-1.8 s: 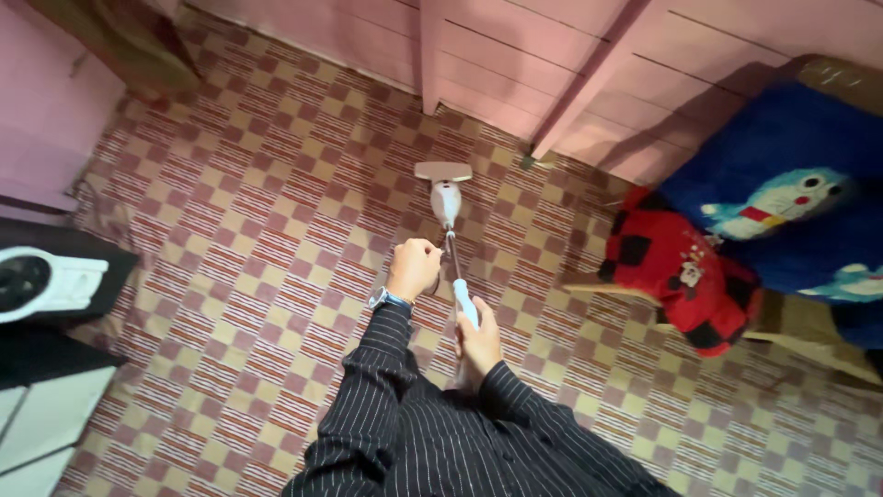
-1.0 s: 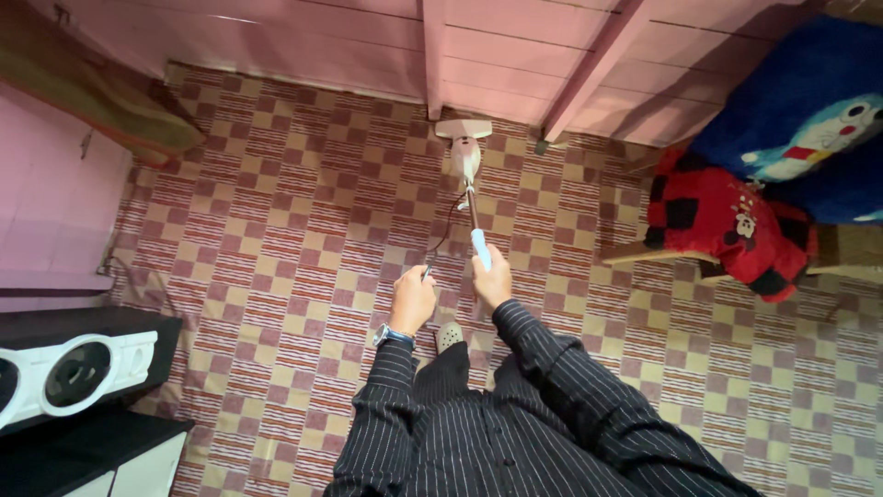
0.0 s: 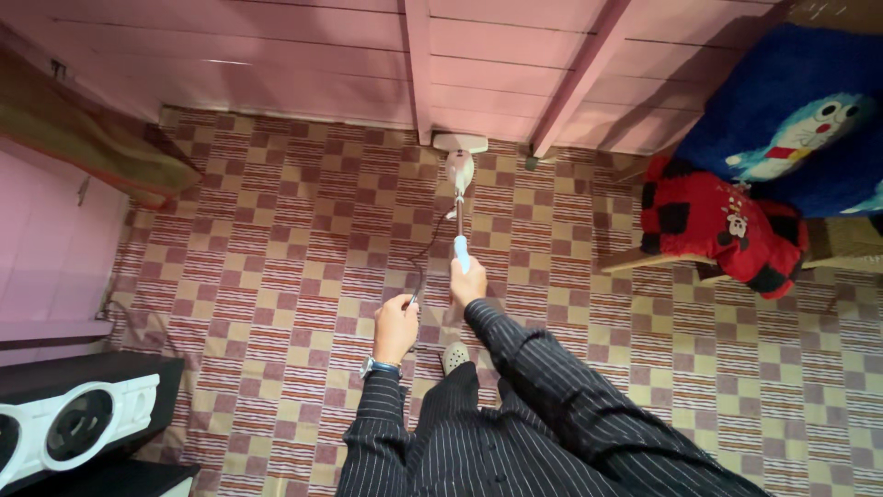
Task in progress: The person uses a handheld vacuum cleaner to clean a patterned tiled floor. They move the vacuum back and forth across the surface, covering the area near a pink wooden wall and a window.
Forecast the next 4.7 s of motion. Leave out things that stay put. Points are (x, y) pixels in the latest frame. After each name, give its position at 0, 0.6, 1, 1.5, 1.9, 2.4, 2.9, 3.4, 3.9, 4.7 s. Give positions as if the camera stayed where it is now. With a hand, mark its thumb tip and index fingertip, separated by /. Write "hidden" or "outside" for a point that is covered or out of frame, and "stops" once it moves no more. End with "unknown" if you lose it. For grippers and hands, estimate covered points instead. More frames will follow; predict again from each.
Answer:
white stick vacuum cleaner: (459, 188) (462, 196) (479, 193) (498, 242) (485, 254) (490, 207) (514, 221) (494, 237) (501, 195) (509, 226)
black vacuum power cord: (424, 254) (441, 252) (453, 248) (492, 287) (482, 286) (463, 253) (502, 266) (475, 268) (477, 250) (491, 266)
left hand: (415, 302)/(413, 296) (442, 296)/(440, 290) (450, 300)/(448, 294) (484, 305)/(485, 304) (478, 300)/(479, 298) (442, 295)/(444, 290) (477, 294)/(480, 291) (458, 289)/(460, 288) (449, 285)/(450, 283) (468, 279)/(469, 274)
right hand: (457, 259)/(459, 262) (465, 268)/(468, 271) (525, 262)/(530, 259) (559, 333)/(560, 335) (489, 348)/(479, 365) (484, 291)/(478, 304) (566, 310)/(563, 323) (488, 328)/(478, 340) (486, 271)/(477, 283) (513, 327)/(508, 339)

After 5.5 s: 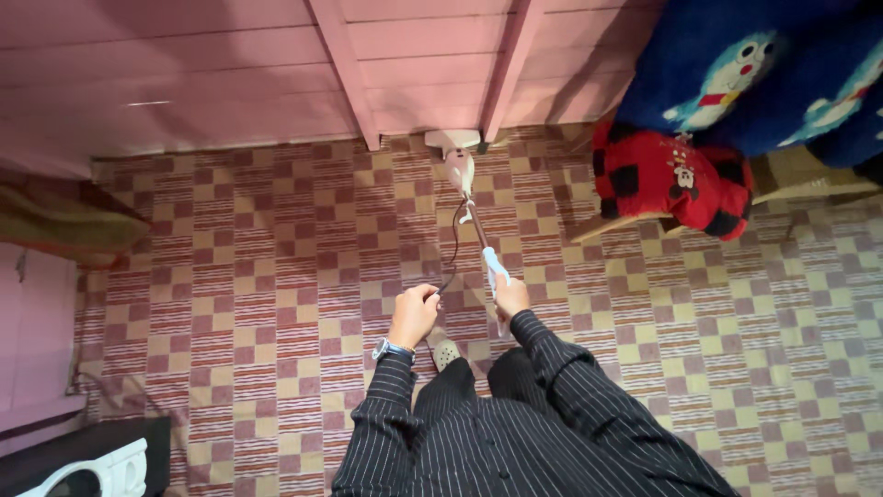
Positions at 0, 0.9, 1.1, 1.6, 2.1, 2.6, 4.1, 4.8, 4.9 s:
white stick vacuum cleaner: (466, 192) (479, 237) (482, 258) (482, 249) (484, 269) (482, 252) (489, 284) (490, 301) (489, 299)
black vacuum power cord: (455, 248) (473, 294) (478, 311) (473, 327) (477, 331) (480, 320) (481, 323) (476, 333) (474, 332)
left hand: (437, 294)/(437, 289) (463, 343)/(464, 339) (469, 354)/(469, 346) (475, 383)/(472, 373) (467, 377)/(469, 370) (474, 372)/(473, 366) (493, 356)/(490, 353) (478, 385)/(476, 381) (479, 386)/(479, 383)
right hand: (499, 274)/(495, 294) (514, 333)/(525, 309) (519, 354)/(527, 328) (521, 332)/(521, 307) (522, 354)/(523, 327) (521, 329)/(522, 302) (524, 362)/(528, 336) (532, 386)/(534, 358) (530, 383)/(532, 355)

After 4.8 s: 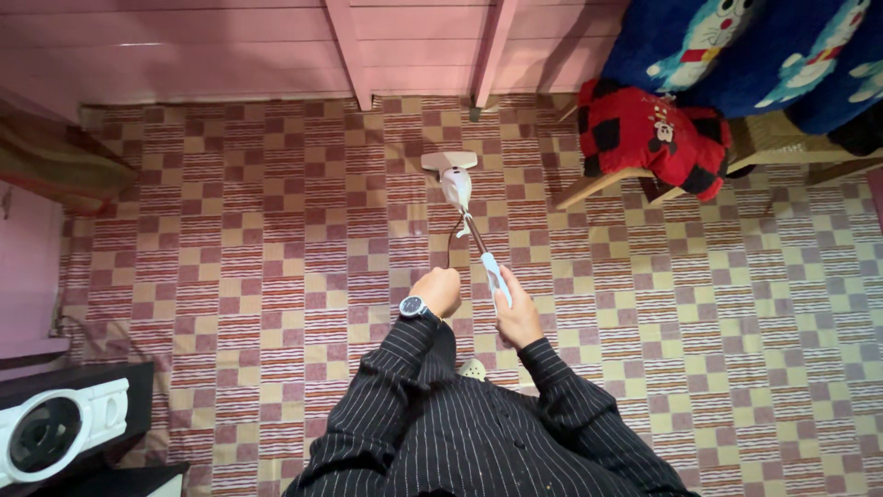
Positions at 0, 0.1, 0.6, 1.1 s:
white stick vacuum cleaner: (464, 210) (463, 208) (461, 202) (467, 230)
black vacuum power cord: (450, 243) (448, 243) (450, 244) (454, 260)
left hand: (449, 292)/(448, 290) (450, 293)/(450, 293) (455, 300)/(454, 299) (466, 305)/(464, 302)
right hand: (500, 290)/(504, 266) (498, 288)/(502, 264) (497, 287)/(500, 264) (504, 317)/(504, 292)

